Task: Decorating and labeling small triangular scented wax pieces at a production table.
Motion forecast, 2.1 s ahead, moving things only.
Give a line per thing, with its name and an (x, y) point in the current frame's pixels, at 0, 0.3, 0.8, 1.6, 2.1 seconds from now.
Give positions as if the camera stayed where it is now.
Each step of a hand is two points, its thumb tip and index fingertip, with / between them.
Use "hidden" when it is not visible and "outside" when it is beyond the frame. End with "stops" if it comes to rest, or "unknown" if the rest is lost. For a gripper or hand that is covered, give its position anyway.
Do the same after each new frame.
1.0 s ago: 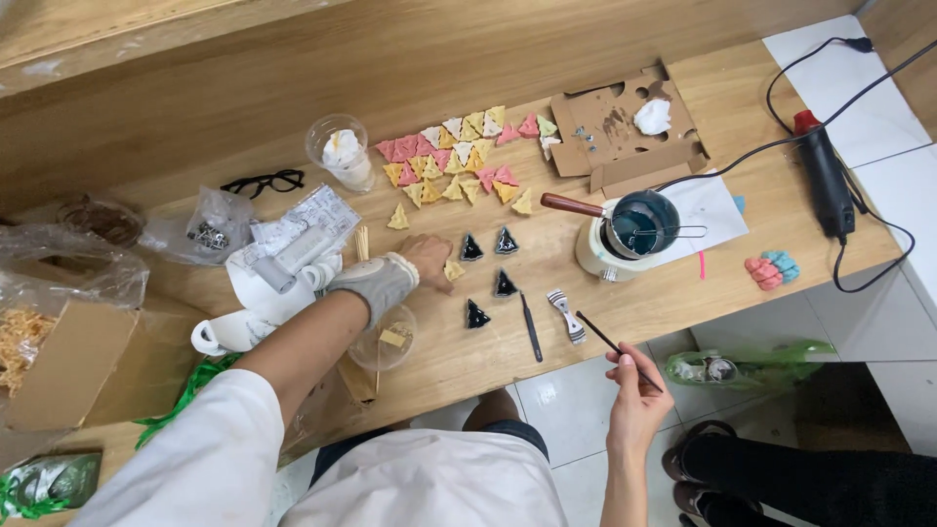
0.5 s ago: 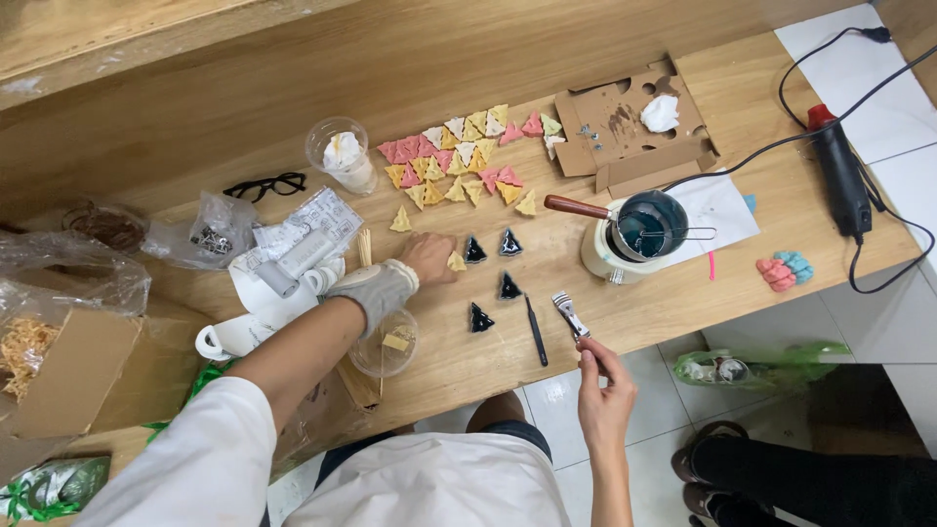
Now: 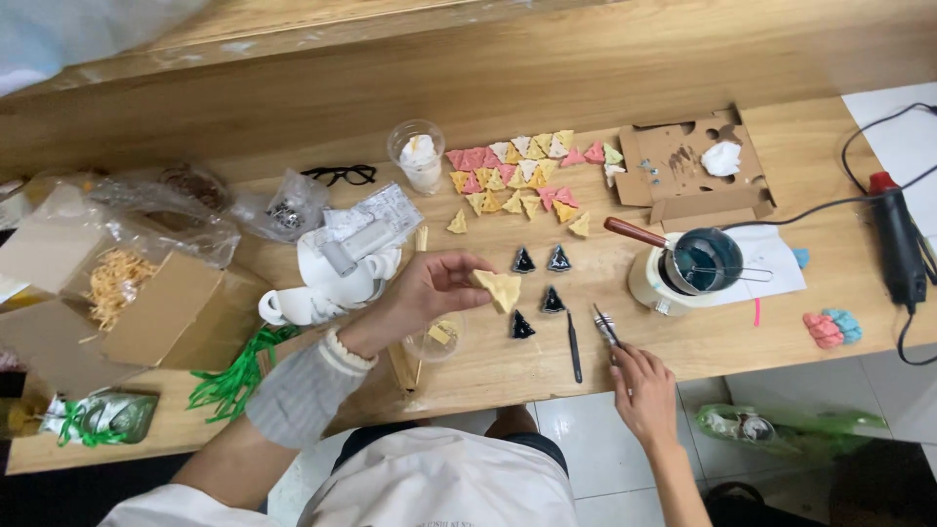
yellow triangular wax piece: (499, 290) (467, 330) (427, 331) stops
thin black stick tool: (615, 340) (611, 344) (477, 349) (470, 346) (479, 344)
left hand: (485, 299)/(497, 276) (451, 341)/(465, 316) (422, 335)/(431, 319) (418, 333)/(426, 317) (416, 328)/(426, 315)
right hand: (615, 368)/(618, 347) (609, 378)/(607, 349) (505, 362)/(495, 349) (492, 354)/(482, 346) (499, 353)/(489, 345)

